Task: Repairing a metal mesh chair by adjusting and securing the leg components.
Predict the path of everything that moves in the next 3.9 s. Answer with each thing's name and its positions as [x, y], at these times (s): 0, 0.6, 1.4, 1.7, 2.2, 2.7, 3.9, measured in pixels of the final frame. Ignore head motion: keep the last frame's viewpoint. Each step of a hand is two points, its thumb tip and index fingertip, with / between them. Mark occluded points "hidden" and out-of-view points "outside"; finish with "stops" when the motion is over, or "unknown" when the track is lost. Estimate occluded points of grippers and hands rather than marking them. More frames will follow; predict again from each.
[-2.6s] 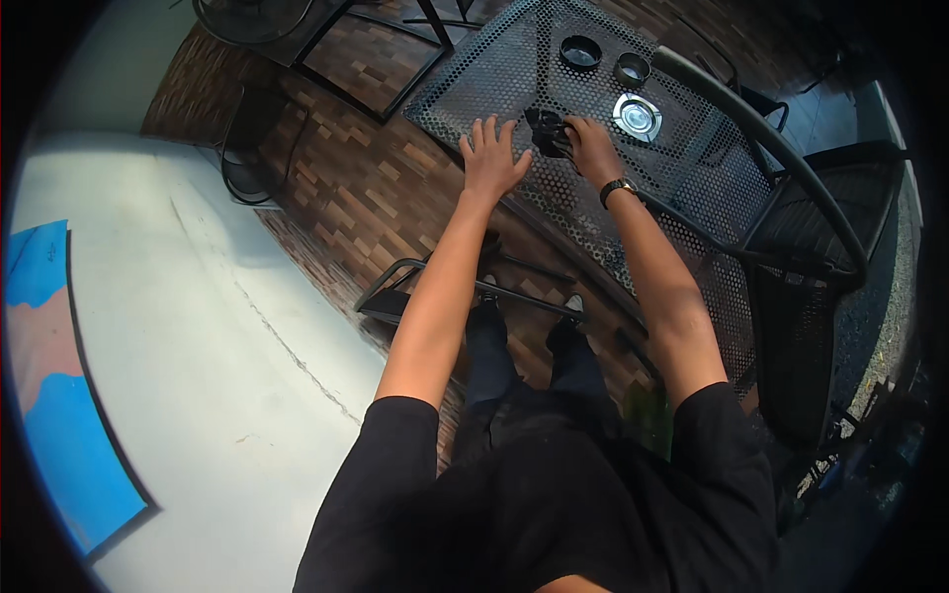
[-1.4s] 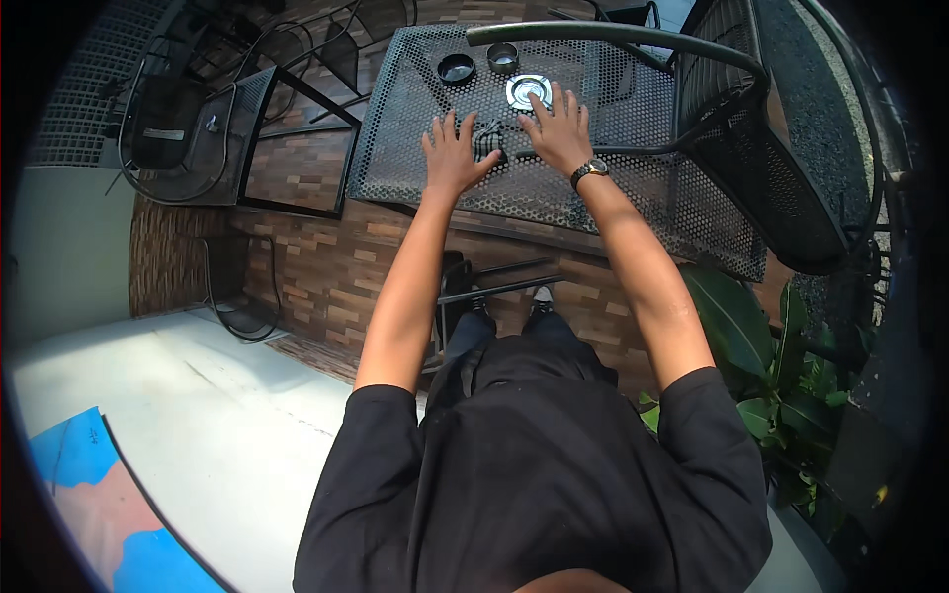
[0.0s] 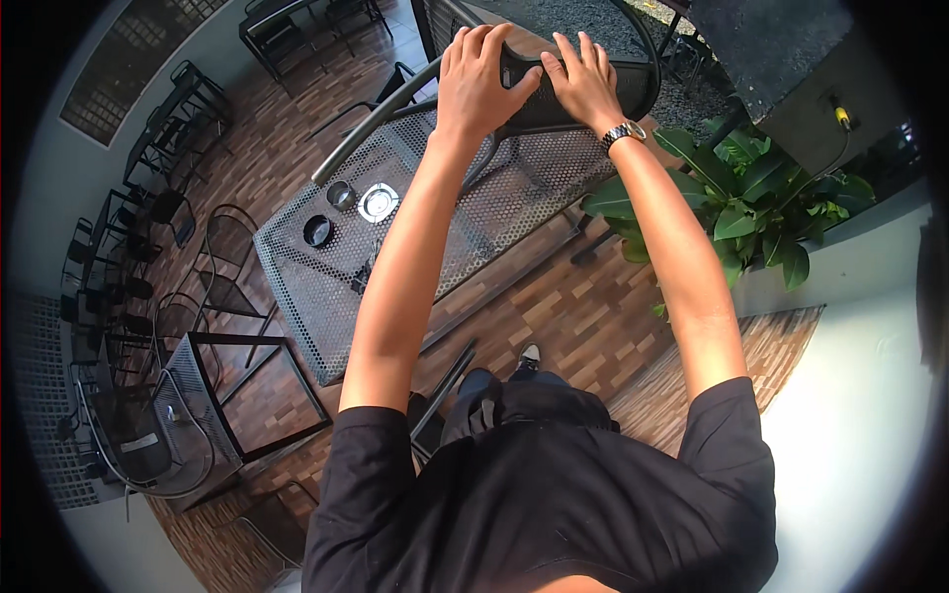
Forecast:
black woven armchair: [519, 77] [519, 77] [521, 71] [528, 83] [527, 86] [467, 102] [655, 295]
left hand: [538, 72]/[507, 26] [533, 14]/outside [526, 13]/outside [532, 25]/outside [531, 25]/outside [443, 26]/outside [630, 333]/[597, 285]
right hand: [543, 61]/[557, 33] outside [560, 36]/[564, 34] [577, 69]/[587, 61] [578, 76]/[590, 68] [516, 108]/[546, 92] [728, 386]/[740, 389]

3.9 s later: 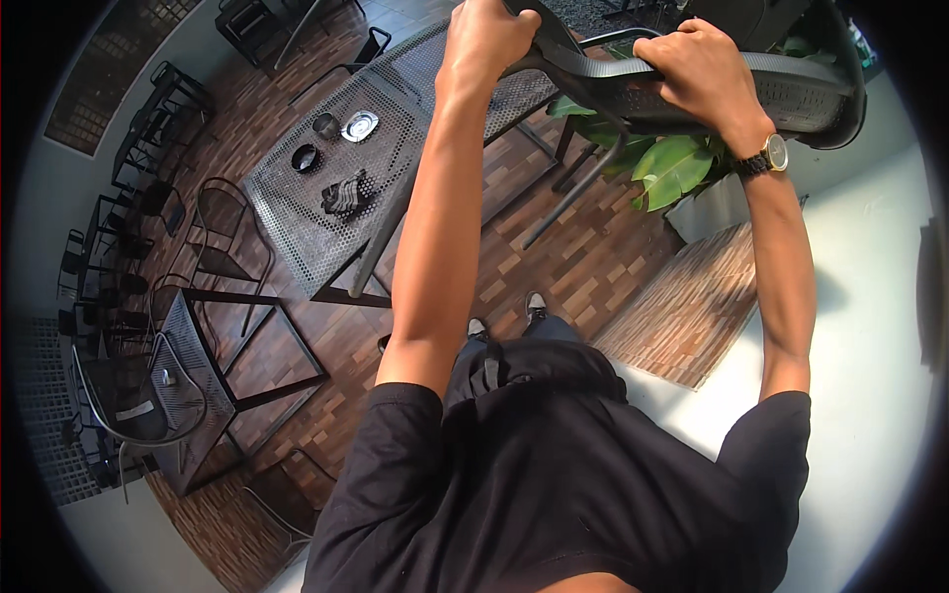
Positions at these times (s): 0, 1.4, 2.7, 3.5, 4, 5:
black woven armchair: [586, 71] [666, 208] [571, 204] [566, 225] [563, 223] [554, 238]
left hand: [526, 9]/outside [614, 177]/[571, 136] [521, 206]/[496, 196] [531, 175]/[535, 186] [520, 206]/[528, 217] [507, 220]/[512, 232]
right hand: [654, 69]/[658, 54] [693, 232]/[696, 225] [557, 218]/[558, 221] [560, 245]/[559, 237] [564, 217]/[559, 217] [614, 167]/[616, 163]

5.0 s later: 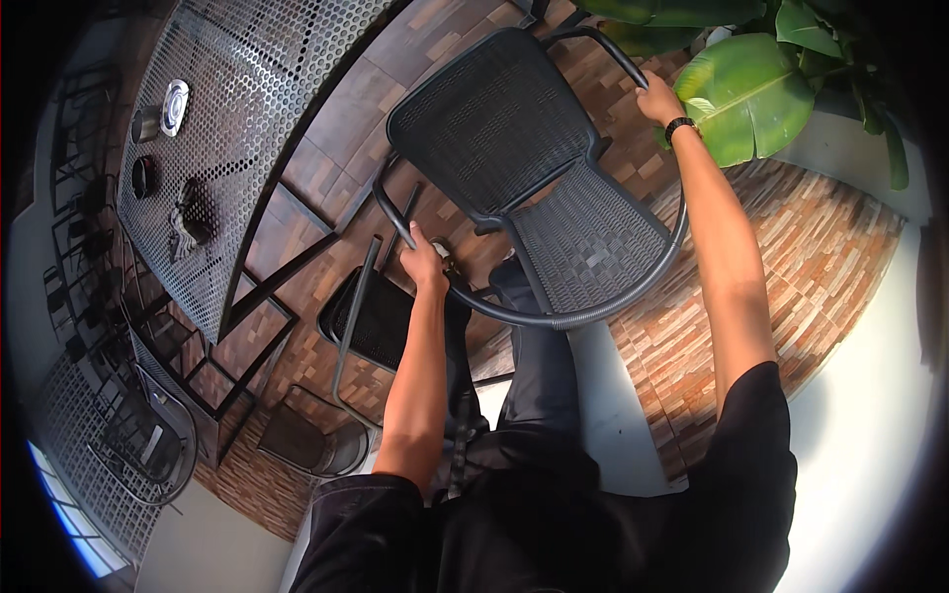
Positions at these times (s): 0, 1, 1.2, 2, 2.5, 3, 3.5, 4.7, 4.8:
black woven armchair: [526, 160] [535, 126] [550, 120] [520, 113] stops
black and white checkered cloth: [191, 218] [191, 218] [191, 218] [191, 218] [191, 218] [196, 191] [449, 101] [517, 31] [531, 33]
left hand: [413, 217]/[423, 241] [435, 181]/[448, 201] [454, 172]/[466, 188] [349, 223]/[313, 201] [177, 266]/[149, 267] [153, 242]/[146, 230] [389, 159]/[396, 114] [490, 32]/[490, 15] [490, 33]/[491, 15]
right hand: [634, 86]/[637, 76] [643, 34]/[638, 21] [646, 33]/[645, 20] [357, 211]/[346, 166] [185, 268]/[169, 243] [176, 252]/[163, 223] [392, 99]/[399, 98] [513, 26]/[523, 10] [512, 31]/[522, 16]

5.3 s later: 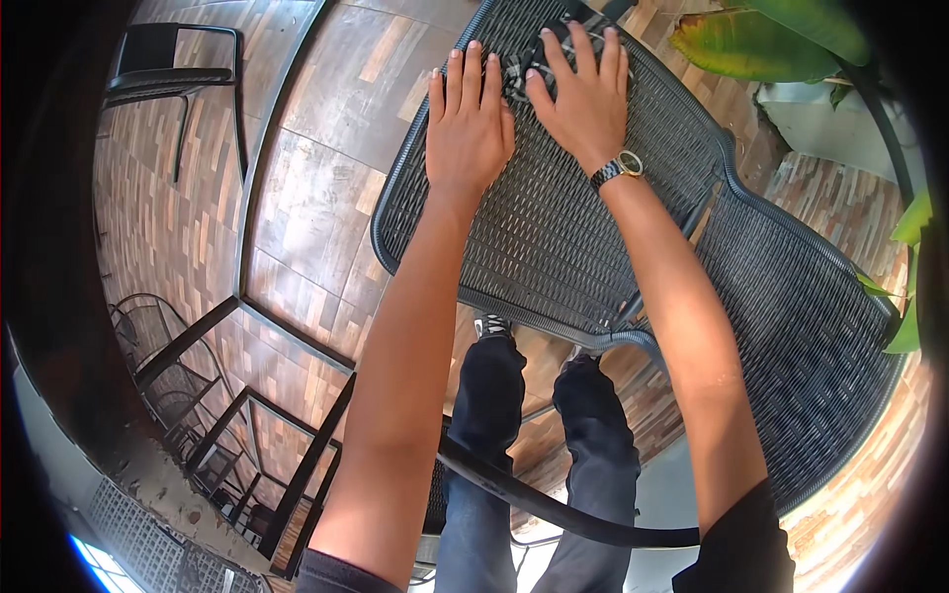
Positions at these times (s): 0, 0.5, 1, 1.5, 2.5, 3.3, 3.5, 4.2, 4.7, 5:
black and white checkered cloth: [556, 56] [528, 30] [538, 34] [529, 32] [507, 77] [522, 45] [528, 30] [518, 52] [532, 64] [541, 85]
left hand: [504, 99]/[494, 53] [567, 38]/outside [601, 28]/outside [591, 42]/outside [584, 97]/[583, 51] [600, 58]/[600, 11] [608, 39]/outside [590, 63]/[591, 15] [612, 86]/[619, 41] [625, 104]/[631, 59]
right hand: [536, 68]/[547, 29] [563, 35]/outside [612, 78]/[634, 42] [611, 74]/[632, 39] [628, 75]/[645, 43] [623, 73]/[643, 44] [627, 69]/[647, 38] [626, 70]/[647, 39] [633, 101]/[654, 69] [630, 108]/[651, 77]

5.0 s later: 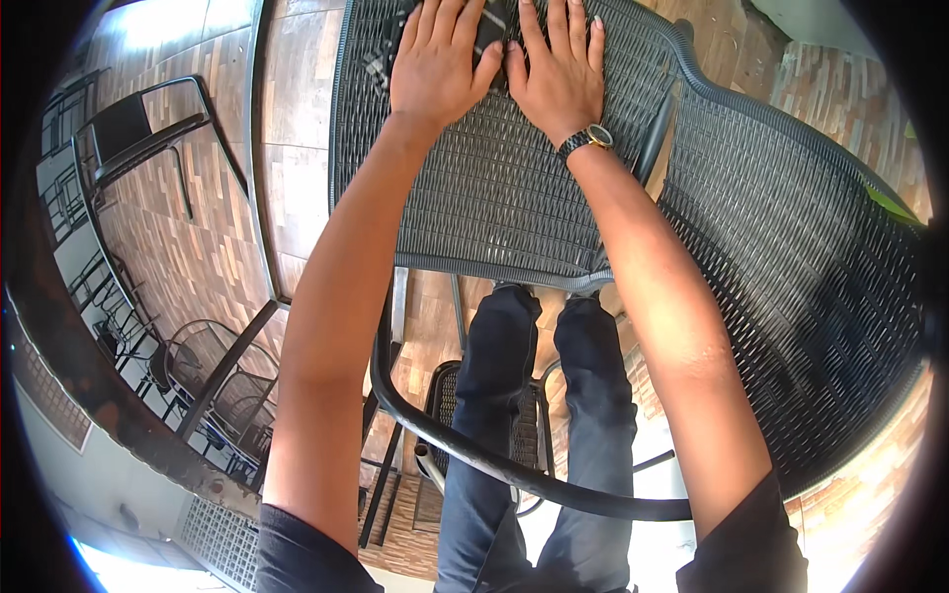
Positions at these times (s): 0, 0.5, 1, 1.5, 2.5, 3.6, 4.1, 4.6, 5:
black and white checkered cloth: [437, 47] [447, 31] [446, 16] [442, 16] [445, 4] outside [466, 5] [470, 11] [504, 3]
left hand: [501, 43]/outside [503, 28]/outside [504, 17]/outside [502, 26]/outside [503, 23]/outside [515, 12]/outside [520, 26]/outside [523, 32]/outside outside
right hand: [517, 42]/outside [520, 31]/outside [517, 36]/outside [516, 32]/outside [520, 29]/outside [529, 23]/outside [535, 30]/outside [536, 31]/outside [552, 16]/outside

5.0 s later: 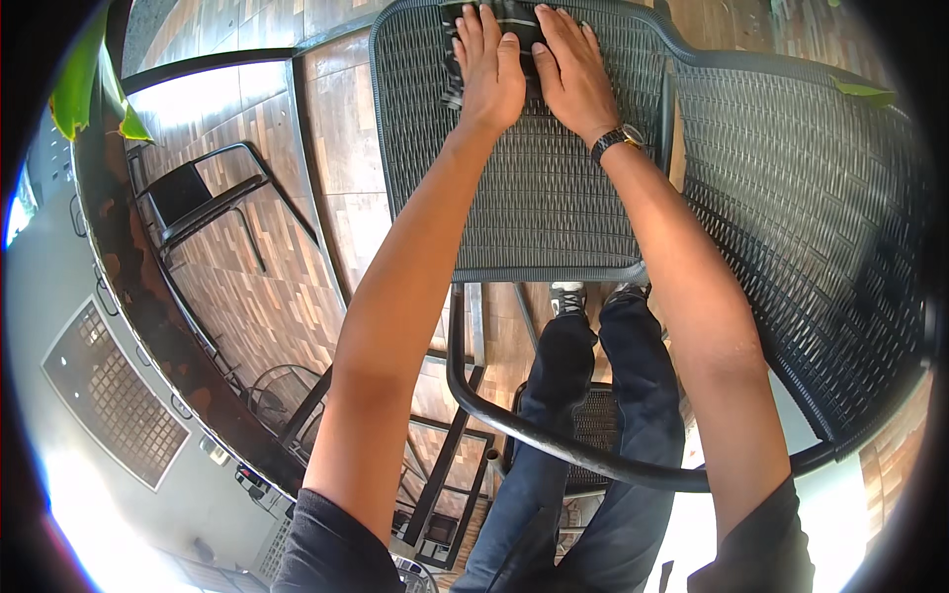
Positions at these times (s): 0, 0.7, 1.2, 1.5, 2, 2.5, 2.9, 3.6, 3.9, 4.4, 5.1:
black and white checkered cloth: [497, 47] [537, 80] [522, 61] [515, 79] [513, 91] [552, 119] [571, 63] [592, 136] [573, 141] [542, 152] [430, 224]
left hand: [512, 39]/[483, 4] [485, 75]/[471, 35] [487, 72]/[474, 29] [482, 79]/[468, 35] [478, 77]/[467, 34] [496, 79]/[481, 37] [515, 81]/[497, 38] [511, 99]/[493, 54] [501, 150]/[491, 109] [493, 167]/[485, 129] [397, 224]/[383, 194]
right hand: [536, 48]/[537, 10] [504, 82]/[506, 41] [504, 62]/[502, 27] [506, 89]/[503, 51] [504, 99]/[500, 61] [544, 128]/[548, 88] [559, 71]/[568, 32] [592, 141]/[604, 103] [564, 149]/[579, 109] [536, 170]/[536, 128] [427, 236]/[412, 199]

